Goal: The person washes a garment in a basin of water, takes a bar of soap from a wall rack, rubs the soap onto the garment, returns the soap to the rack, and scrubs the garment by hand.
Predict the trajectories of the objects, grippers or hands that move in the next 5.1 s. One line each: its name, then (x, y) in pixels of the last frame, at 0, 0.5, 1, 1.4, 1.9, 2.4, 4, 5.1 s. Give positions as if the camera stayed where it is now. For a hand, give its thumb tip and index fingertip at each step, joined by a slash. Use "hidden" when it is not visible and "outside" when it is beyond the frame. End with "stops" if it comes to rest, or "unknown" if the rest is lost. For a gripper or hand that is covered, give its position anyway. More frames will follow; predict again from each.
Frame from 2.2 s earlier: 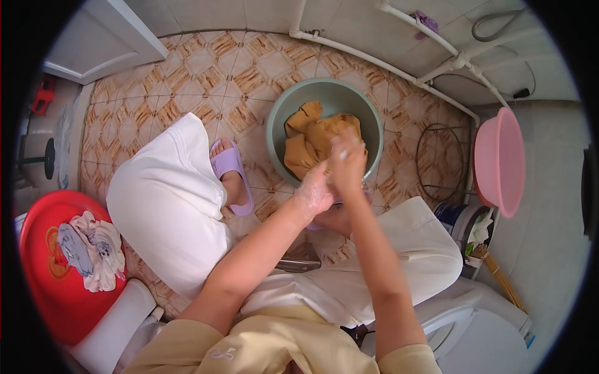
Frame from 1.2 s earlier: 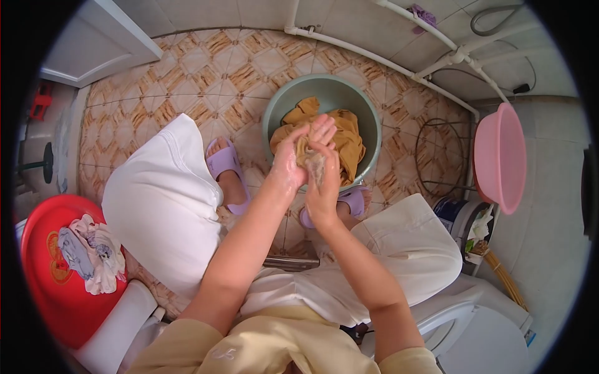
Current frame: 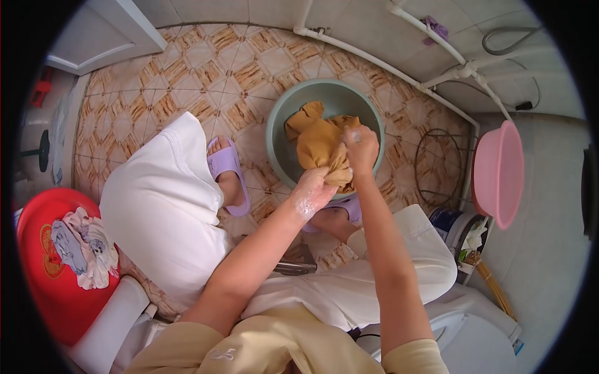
mustard yellow garment: (324, 143) (319, 143) (322, 142) (327, 144) (325, 149) (326, 157) (323, 152) (324, 145)
left hand: (328, 163)/(337, 157) (325, 156)/(334, 153) (331, 166)/(344, 160) (325, 166)/(340, 164) (296, 130)/(316, 125) (312, 154)/(327, 150) (312, 146)/(323, 147) (298, 131)/(318, 129)
right hand: (339, 139)/(341, 140) (331, 138)/(340, 144) (300, 164)/(311, 163) (304, 162)/(311, 163) (357, 150)/(358, 130) (310, 198)/(304, 184) (326, 134)/(332, 142) (330, 172)/(332, 160)

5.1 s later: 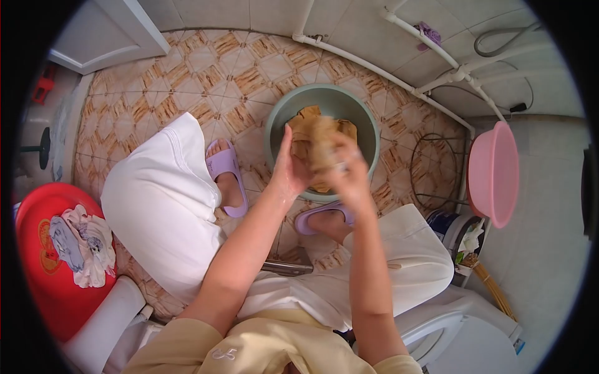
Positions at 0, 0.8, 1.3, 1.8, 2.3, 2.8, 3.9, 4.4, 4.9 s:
left hand: (295, 132)/(314, 130) (321, 154)/(329, 155) (319, 158)/(328, 161) (314, 160)/(323, 157) (319, 153)/(328, 156) (328, 174)/(331, 167) (322, 160)/(332, 153) (309, 154)/(323, 152) (319, 149)/(336, 152)
right hand: (325, 169)/(327, 158) (318, 151)/(323, 144) (323, 151)/(329, 151) (323, 148)/(328, 151) (361, 159)/(352, 150) (360, 135)/(367, 133) (309, 166)/(316, 159) (307, 175)/(310, 170) (317, 164)/(326, 158)

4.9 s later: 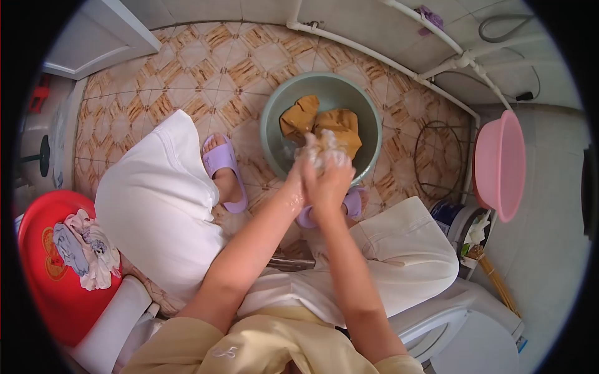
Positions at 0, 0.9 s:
right hand: (314, 157)/(324, 151) (311, 161)/(317, 166)

